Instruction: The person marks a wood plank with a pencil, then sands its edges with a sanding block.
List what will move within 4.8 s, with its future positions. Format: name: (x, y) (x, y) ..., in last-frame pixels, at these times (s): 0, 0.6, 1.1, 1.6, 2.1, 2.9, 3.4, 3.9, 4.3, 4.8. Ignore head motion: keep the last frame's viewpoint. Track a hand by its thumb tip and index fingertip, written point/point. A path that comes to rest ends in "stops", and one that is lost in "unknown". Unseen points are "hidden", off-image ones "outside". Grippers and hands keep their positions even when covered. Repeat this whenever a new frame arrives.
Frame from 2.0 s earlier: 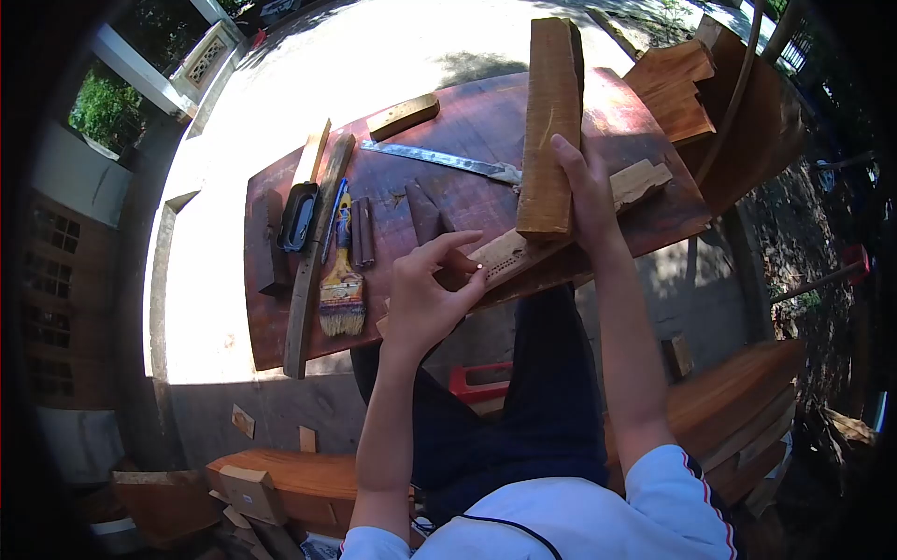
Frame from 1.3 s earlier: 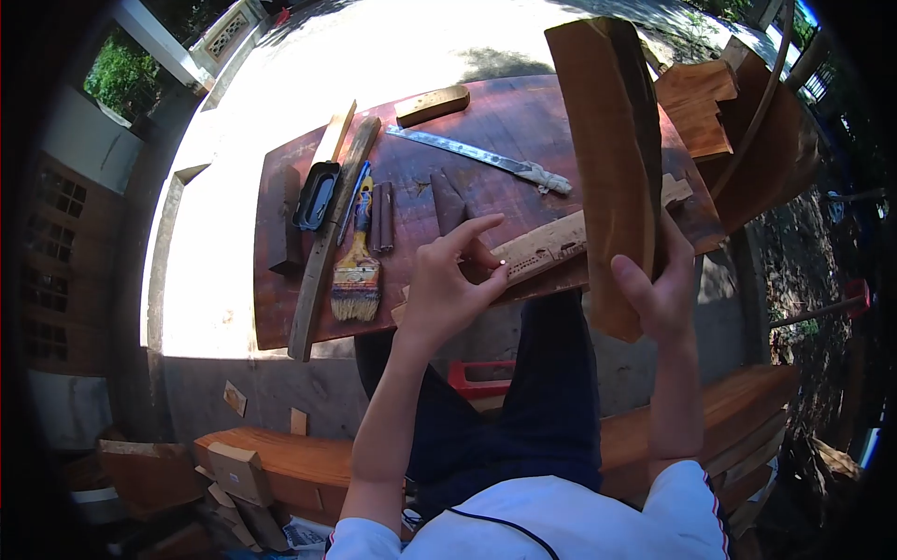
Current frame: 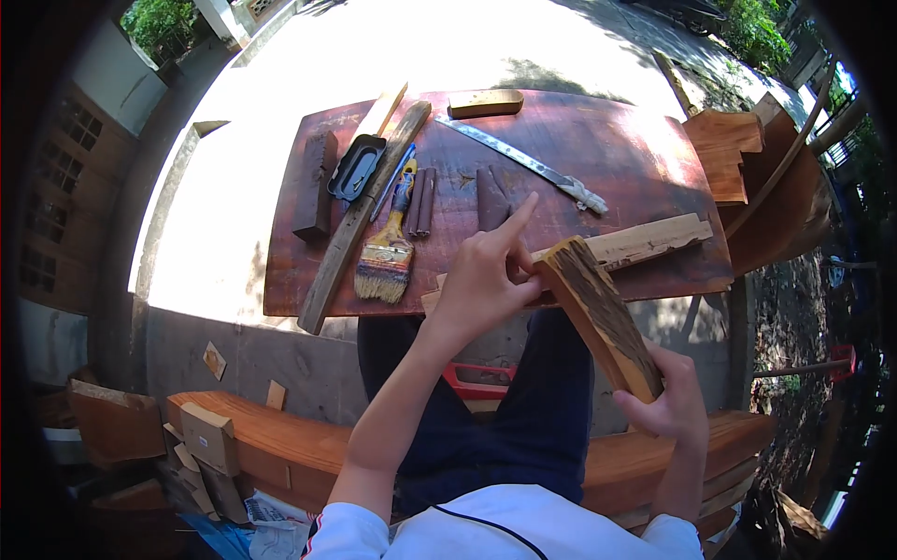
large wood block with bark edge: (600, 318) (595, 313) (599, 318) (626, 329) (604, 318) (645, 319) (633, 315) (601, 320) (637, 336) (597, 322)
left hand: (535, 281)/(534, 195) (539, 279)/(534, 193) (544, 288)/(543, 199) (527, 297)/(522, 207) (530, 296)/(523, 205) (531, 297)/(517, 203) (529, 300)/(511, 199) (528, 299)/(509, 195) stops
right hand: (622, 404)/(627, 341) (617, 399)/(624, 332) (618, 401)/(623, 343) (632, 414)/(635, 352) (618, 394)/(629, 345) (623, 405)/(633, 358) (620, 389)/(625, 344) (599, 396)/(612, 356) (609, 422)/(617, 373) (596, 407)/(610, 361)

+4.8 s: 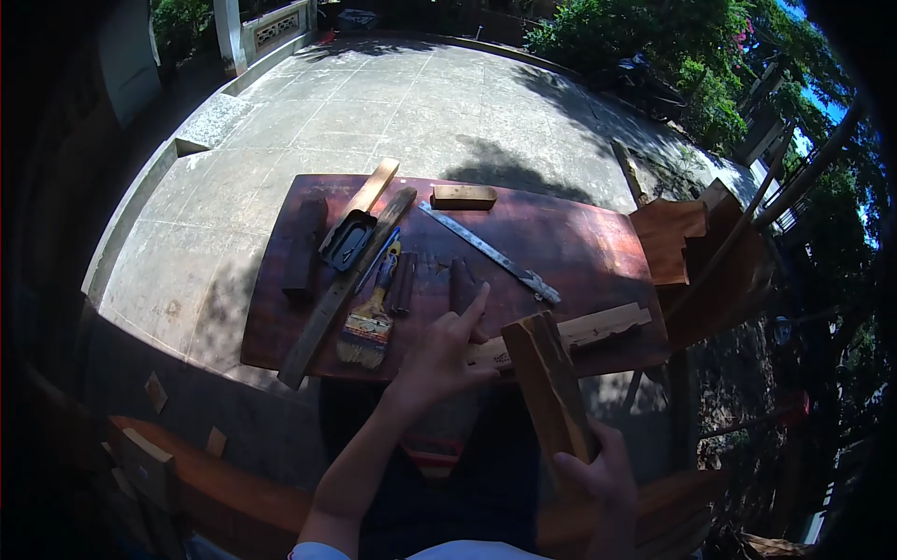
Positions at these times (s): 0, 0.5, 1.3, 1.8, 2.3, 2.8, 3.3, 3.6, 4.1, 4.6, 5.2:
large wood block with bark edge: (551, 392) (552, 390) (578, 246) (572, 248) (565, 246) (561, 245) (583, 203) (580, 232) (584, 244) stops
yellow-handled paintbrush: (373, 311) (373, 311) (373, 311) (373, 311) (373, 311) (373, 311) (373, 311) (373, 311) (373, 311) (384, 286) (409, 296)
left hand: (493, 372)/(484, 281) (494, 374)/(485, 287) (503, 367)/(520, 311) (507, 358)/(524, 313) (510, 355)/(525, 330) (492, 340)/(496, 298) (503, 337)/(492, 293) (502, 336)/(490, 294) (504, 339)/(497, 297) (399, 315)/(382, 279) (432, 337)/(409, 274)
right hand: (553, 459)/(562, 424) (555, 458)/(562, 427) (576, 259)/(557, 253) (572, 254)/(553, 253) (565, 252)/(546, 253) (561, 251)/(543, 253) (575, 244)/(589, 225) (586, 265)/(598, 248) (589, 272)/(609, 238) (588, 293)/(598, 277) (582, 297)/(597, 277)

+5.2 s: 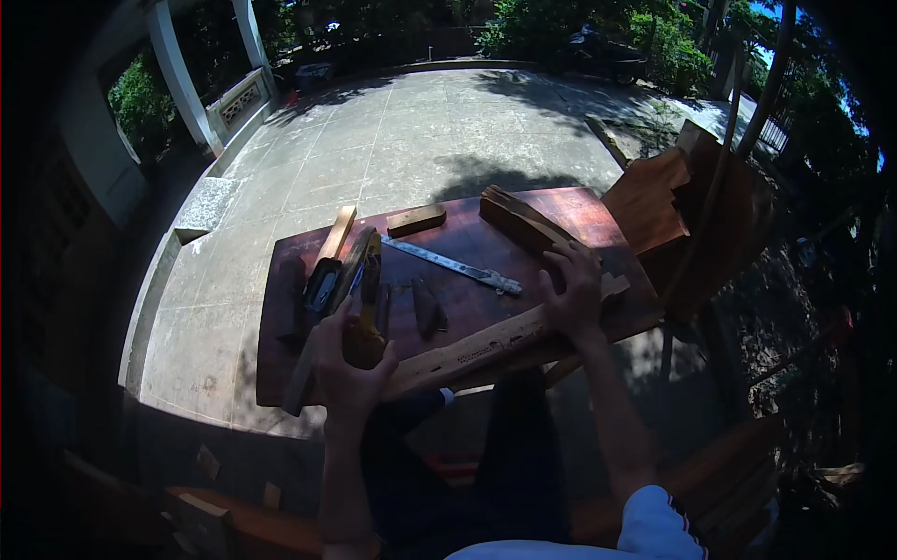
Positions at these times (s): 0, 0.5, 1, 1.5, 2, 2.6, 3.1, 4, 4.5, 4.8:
long pale notched wood plank: (502, 339) (502, 339) (483, 348) (488, 345) (493, 344) (494, 343) (499, 339) (506, 337) (517, 334) (523, 330)
yellow-handled paintbrush: (366, 319) (550, 282) (549, 284) (532, 318) (559, 326) (507, 354) (536, 365) (549, 341) (602, 324) (679, 297)
left hand: (387, 349)/(351, 301) (447, 388)/(409, 332) (427, 386)/(399, 353) (422, 389)/(399, 357) (423, 390)/(402, 358) (423, 388)/(406, 358) (427, 388)/(411, 362) (428, 391)/(417, 370) stops
right hand: (537, 280)/(547, 257) (525, 289)/(530, 279) (532, 291)/(536, 292) (510, 322)/(513, 314) (541, 329)/(540, 319) (505, 359)/(502, 342) (539, 364)/(531, 346) (549, 354)/(541, 332) (595, 334)/(589, 317) (675, 291)/(670, 290)

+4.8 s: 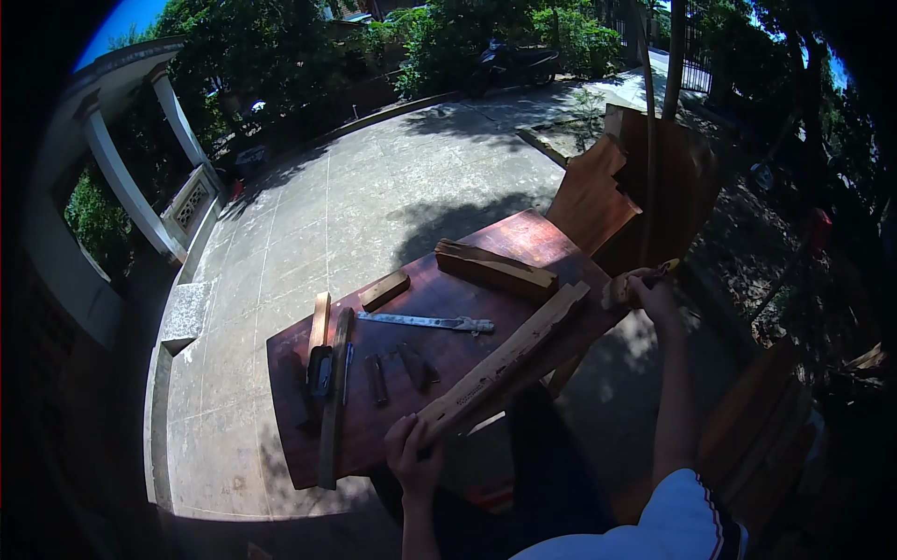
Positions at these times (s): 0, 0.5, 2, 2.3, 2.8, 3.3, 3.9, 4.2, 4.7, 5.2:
long pale notched wood plank: (505, 360) (497, 368) (481, 374) (478, 377) (491, 370) (494, 371) stops
yellow-handled paintbrush: (638, 281) (560, 335) (432, 459) (522, 364) (539, 343) (539, 335) (549, 311) (555, 329) (541, 342) (509, 387)
left hand: (435, 435)/(422, 421) (437, 436)/(422, 421) (436, 433)/(394, 414) (437, 431)/(398, 414) (436, 435)/(420, 419) (439, 434)/(420, 421) (438, 435)/(421, 421) (438, 435)/(420, 420) (439, 434)/(423, 421) (435, 441)/(424, 428)
right hand: (632, 278)/(628, 278) (561, 343)/(551, 328) (444, 453)/(429, 442) (521, 372)/(515, 355) (541, 349)/(535, 336) (544, 333)/(531, 327) (555, 307)/(546, 298) (553, 333)/(544, 320) (540, 352)/(537, 333) (513, 388)/(506, 376)

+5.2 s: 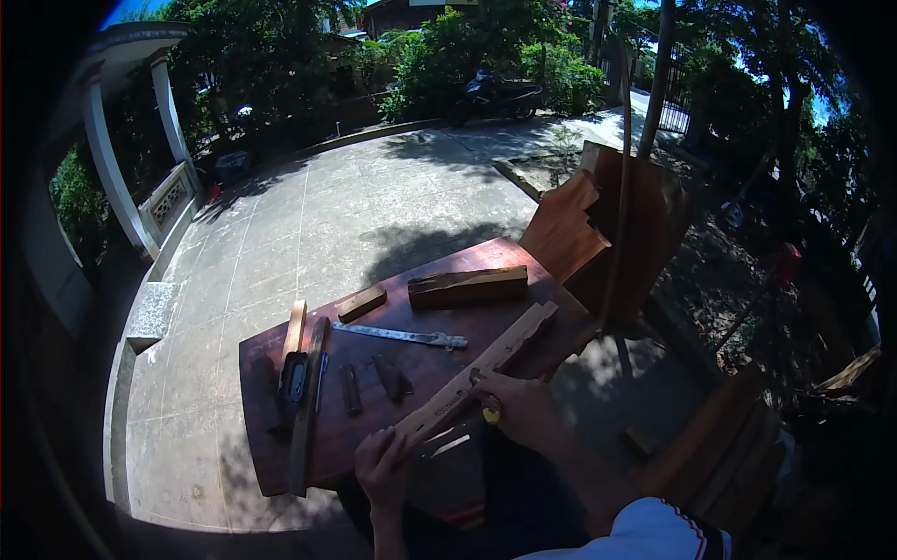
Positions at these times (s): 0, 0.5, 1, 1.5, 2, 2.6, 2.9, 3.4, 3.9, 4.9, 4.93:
long pale notched wood plank: (472, 378) (468, 384) (467, 382) (466, 384) (464, 385) (467, 382) (466, 382) (466, 382) (467, 398) (463, 390) (462, 390)
yellow-handled paintbrush: (485, 396) (505, 364) (502, 366) (505, 356) (516, 330) (458, 404) (454, 421) (455, 429) (491, 380) (445, 468) (450, 464)
left hand: (409, 451)/(399, 436) (416, 466)/(391, 443) (417, 461)/(390, 438) (417, 463)/(388, 440) (415, 460)/(387, 438) (416, 460)/(388, 437) (417, 459)/(387, 436) (415, 460)/(388, 437) (394, 465)/(395, 457) (423, 472)/(396, 458) (422, 473)/(396, 458)
right hand: (489, 397)/(483, 385) (501, 375)/(492, 362) (496, 365)/(488, 355) (504, 361)/(497, 352) (514, 332)/(510, 327) (463, 405)/(453, 391) (458, 426)/(443, 408) (457, 435)/(443, 418) (485, 395)/(473, 380) (447, 471)/(428, 452) (454, 458)/(436, 439)

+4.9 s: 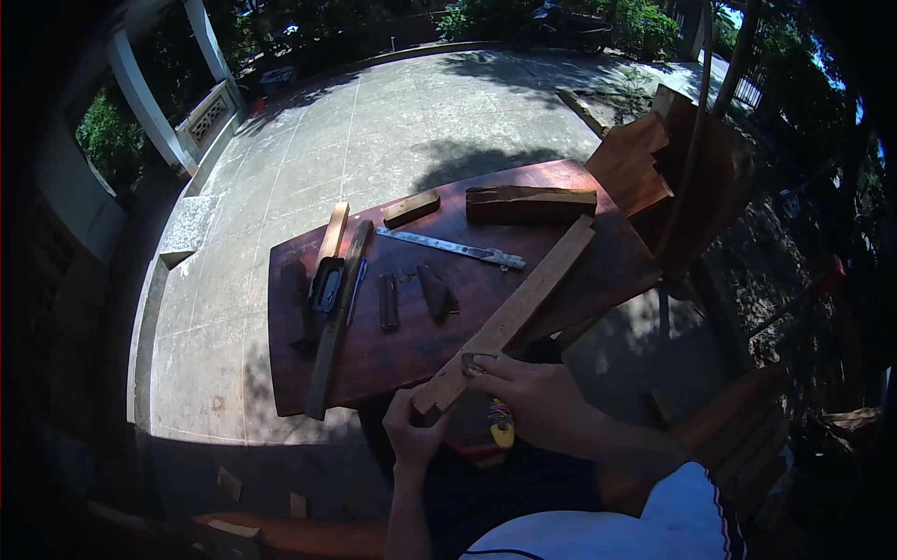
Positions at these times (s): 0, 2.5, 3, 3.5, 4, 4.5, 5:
yellow-handled paintbrush: (492, 403) hidden hidden (556, 277) (489, 375) (521, 328) (584, 252)

